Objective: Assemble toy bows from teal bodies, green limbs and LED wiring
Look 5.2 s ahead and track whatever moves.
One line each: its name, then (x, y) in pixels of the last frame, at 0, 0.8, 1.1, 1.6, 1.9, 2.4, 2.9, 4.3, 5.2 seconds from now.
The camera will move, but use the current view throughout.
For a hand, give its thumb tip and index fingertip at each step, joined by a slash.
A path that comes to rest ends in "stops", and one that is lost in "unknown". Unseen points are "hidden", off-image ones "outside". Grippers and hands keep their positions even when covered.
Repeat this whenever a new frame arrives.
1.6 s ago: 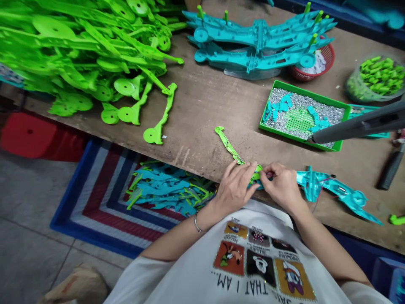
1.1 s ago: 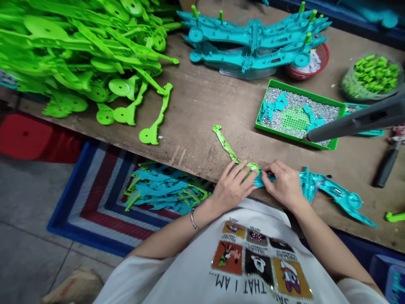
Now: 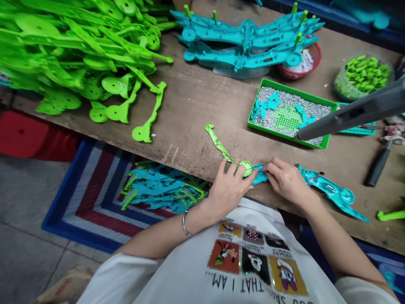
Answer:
teal toy bow body: (299, 174) (313, 178) (315, 178) (311, 172) (310, 171) (310, 171) (293, 173) stops
green bow limb half: (225, 153) (226, 152) (227, 151) (219, 140) (208, 139) (208, 139) (208, 139) (214, 143) (208, 150)
clear curved plastic blade: hidden hidden hidden hidden hidden (239, 79) (214, 153) (218, 151) (218, 160)
left hand: (250, 186)/(258, 170) (249, 185)/(257, 169) (250, 183)/(257, 169) (248, 178)/(256, 160) (220, 124)/(224, 122) (225, 84)/(231, 81) (202, 152)/(203, 135) (221, 147)/(204, 125) (221, 142)/(215, 128)
right hand: (267, 171)/(264, 173) (282, 173)/(278, 173) (285, 173)/(277, 172) (285, 172)/(276, 166) (285, 172)/(276, 166) (284, 172)/(277, 166) (263, 177)/(262, 152) (240, 166)/(236, 154) (237, 172)/(230, 161)

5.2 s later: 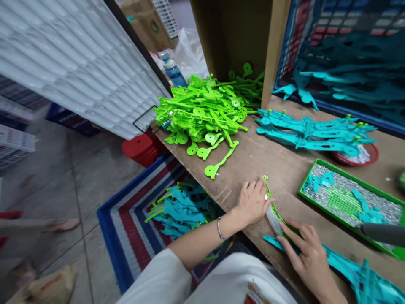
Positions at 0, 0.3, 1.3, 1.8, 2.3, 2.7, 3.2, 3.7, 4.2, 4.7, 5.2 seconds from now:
green bow limb half: (275, 211) (275, 210) (274, 199) (276, 202) (273, 205) (273, 205) hidden hidden hidden hidden hidden
clear curved plastic blade: (272, 220) (269, 211) (268, 207) (269, 209) (269, 210) (269, 210) (266, 204) (267, 207) (268, 209) (271, 213) (275, 208)
green bow limb cover: hidden hidden hidden (252, 101) (260, 100) (277, 192) (272, 199) (272, 200) (271, 200) (279, 211) (281, 205)
left hand: (272, 200)/(269, 184) (252, 151)/(254, 152) (256, 113)/(254, 106) (252, 103)/(252, 100) (266, 88)/(265, 73) (279, 168)/(276, 163) (262, 172)/(266, 168) (265, 177)/(267, 171) (266, 177)/(267, 173) (270, 179)/(268, 177) (295, 223)/(288, 213)
right hand: (284, 239)/(280, 224) (286, 237)/(283, 221) (287, 228)/(283, 217) (287, 227)/(283, 216) (296, 224)/(293, 211) (283, 219)/(281, 197) (275, 212)/(273, 201) (276, 211)/(274, 204) (269, 201)/(269, 188) (268, 202)/(268, 200) (280, 210)/(275, 201)

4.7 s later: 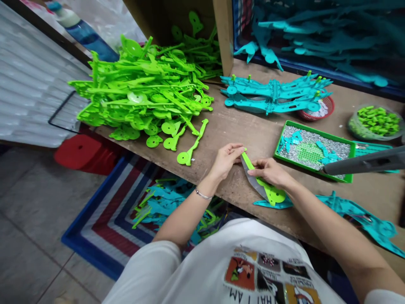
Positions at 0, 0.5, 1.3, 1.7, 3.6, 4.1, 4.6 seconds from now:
clear curved plastic blade: (252, 181) (254, 176) (259, 174) (262, 174) stops
green bow limb cover: (258, 177) (259, 172) (265, 172) (270, 174) (272, 174) (272, 173) (267, 165)
gray electric screwdriver: (367, 162) (367, 162) (367, 162) (367, 162) (379, 127) (336, 143) (300, 157)
left hand: (245, 150)/(244, 149) (273, 183)/(267, 176) (284, 197)/(272, 183) (285, 195)/(279, 190) (284, 204)/(295, 195) stops
right hand: (247, 172)/(248, 171) (259, 176)/(254, 170) (281, 190)/(276, 186) (288, 191)/(281, 186) (338, 128)/(346, 126) unknown

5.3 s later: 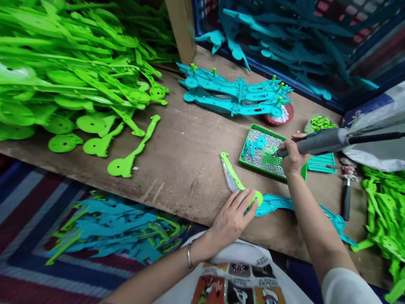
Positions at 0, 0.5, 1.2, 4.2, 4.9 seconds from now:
teal toy bow body: (292, 204) (292, 204) (292, 204) (292, 204) (264, 200)
clear curved plastic blade: (230, 180) (228, 182) (227, 182) (233, 183) (195, 176)
green bow limb cover: (237, 180) (236, 181) (234, 180) (241, 182) (201, 173)
gray electric screwdriver: (318, 143) (310, 143) (238, 133) (345, 201) (292, 152)
left hand: (249, 213)/(258, 203) (250, 212)/(258, 203) (250, 213)/(257, 203) (258, 217)/(263, 193) (216, 204)/(227, 187)
right hand: (287, 139)/(295, 138) (262, 141)/(263, 143) (210, 141)/(217, 143) (295, 199)/(295, 181) (324, 198)/(338, 173)

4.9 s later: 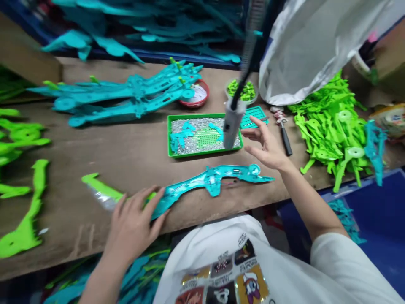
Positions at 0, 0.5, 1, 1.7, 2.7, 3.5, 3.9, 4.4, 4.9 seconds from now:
teal toy bow body: (211, 180) (207, 180) (207, 179) (204, 176) (203, 178) (205, 183) (200, 183) stops
green bow limb half: hidden (351, 155) (313, 157) (275, 155) (262, 158) (257, 166) stops
thin red and black LED wire: hidden (236, 199) (236, 199) (236, 199) (236, 199) (231, 206) (237, 203) (256, 225) (233, 157)
left hand: (166, 210)/(167, 189) (188, 195)/(189, 176) (197, 188)/(202, 173) (234, 187)/(238, 173) (239, 180)/(244, 168) (195, 185)/(195, 170) (206, 198)/(209, 178) (239, 205)/(242, 196) (230, 185)/(227, 181)
right hand: (246, 149)/(247, 122) (321, 150)/(326, 143) (319, 146)/(322, 143) (266, 162)/(270, 160) (250, 167)/(260, 164) (243, 220)/(246, 220) (254, 213)/(256, 223) (246, 201)/(245, 212) (249, 179)/(242, 181)

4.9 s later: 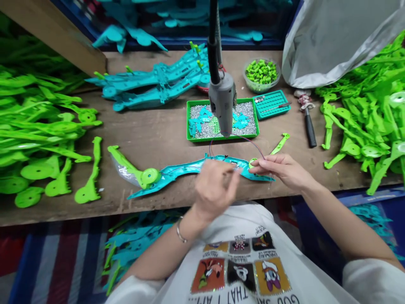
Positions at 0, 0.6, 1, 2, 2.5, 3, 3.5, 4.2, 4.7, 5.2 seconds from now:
teal toy bow body: (209, 161) (209, 161) (209, 161) (195, 168) (195, 168) (194, 169) stops
green bow limb half: (273, 151) (274, 150) (269, 153) (261, 166) (262, 166) (260, 167) (257, 172) (261, 169) (262, 168) (264, 166)
thin red and black LED wire: (244, 139) (240, 138) (242, 136) (224, 146) (228, 148) (226, 151) (208, 160) (208, 163) (207, 167) (208, 168)
left hand: (240, 169)/(237, 165) (259, 160)/(260, 167) (269, 164)/(267, 163) (255, 181)/(255, 171) (262, 187)/(261, 170) (261, 187)/(262, 170) (260, 190)/(267, 180) (256, 175)/(255, 173) (255, 181)/(259, 173) (254, 183)/(259, 174)
right hand: (261, 165)/(253, 168) (271, 163)/(268, 162) (266, 153)/(273, 145) (261, 166)/(258, 157) (261, 166)/(257, 157) (264, 166)/(258, 163) (264, 172)/(260, 172) (266, 176)/(260, 170) (267, 176)/(260, 172) (268, 169)/(267, 170)

